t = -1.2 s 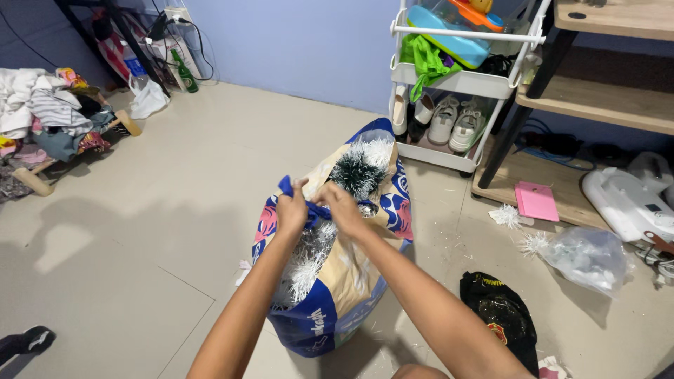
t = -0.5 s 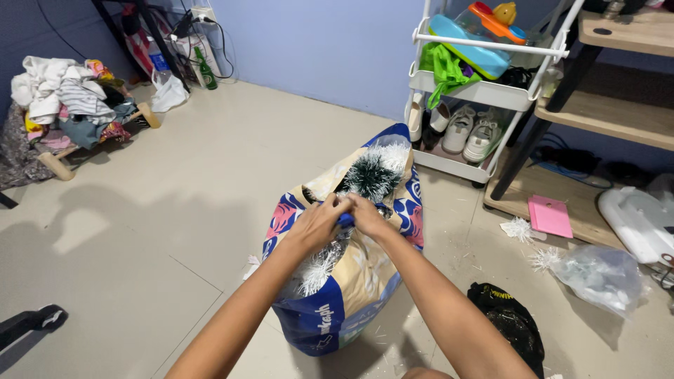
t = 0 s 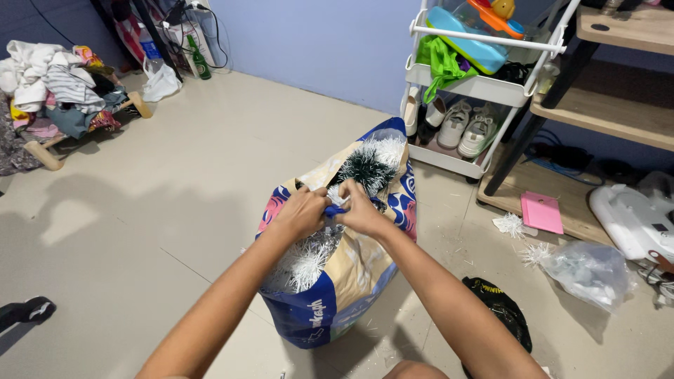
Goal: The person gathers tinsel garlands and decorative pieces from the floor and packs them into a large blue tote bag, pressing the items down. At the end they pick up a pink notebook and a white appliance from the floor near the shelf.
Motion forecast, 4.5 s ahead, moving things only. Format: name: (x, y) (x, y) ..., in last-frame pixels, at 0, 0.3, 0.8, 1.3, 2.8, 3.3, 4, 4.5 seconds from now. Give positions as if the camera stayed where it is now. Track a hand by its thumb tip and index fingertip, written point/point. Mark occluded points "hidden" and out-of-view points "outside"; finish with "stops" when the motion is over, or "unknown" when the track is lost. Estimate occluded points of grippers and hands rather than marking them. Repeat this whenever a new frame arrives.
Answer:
large blue patterned tote bag: (337, 247) (337, 247) (335, 247) (326, 247) (385, 210) stops
pink notebook: (541, 212) (541, 212) (541, 212) (541, 212) (541, 212) (525, 224) (540, 323) (515, 275)
white oval appliance: (634, 221) (634, 221) (634, 221) (634, 221) (637, 231) (630, 236) (614, 298) (626, 326)
left hand: (324, 215)/(324, 212) (338, 186)/(321, 201) (331, 164)/(323, 169) (321, 175)/(312, 177) (510, 225)/(504, 226) (513, 229)/(493, 229) (522, 333)/(526, 323) (490, 272)/(488, 268)
right hand: (335, 217)/(339, 196) (336, 221)/(341, 217) (343, 216)/(346, 219) (353, 253)/(354, 256) (664, 261)/(630, 271) (648, 271)/(629, 276) (663, 355)/(644, 352) outside

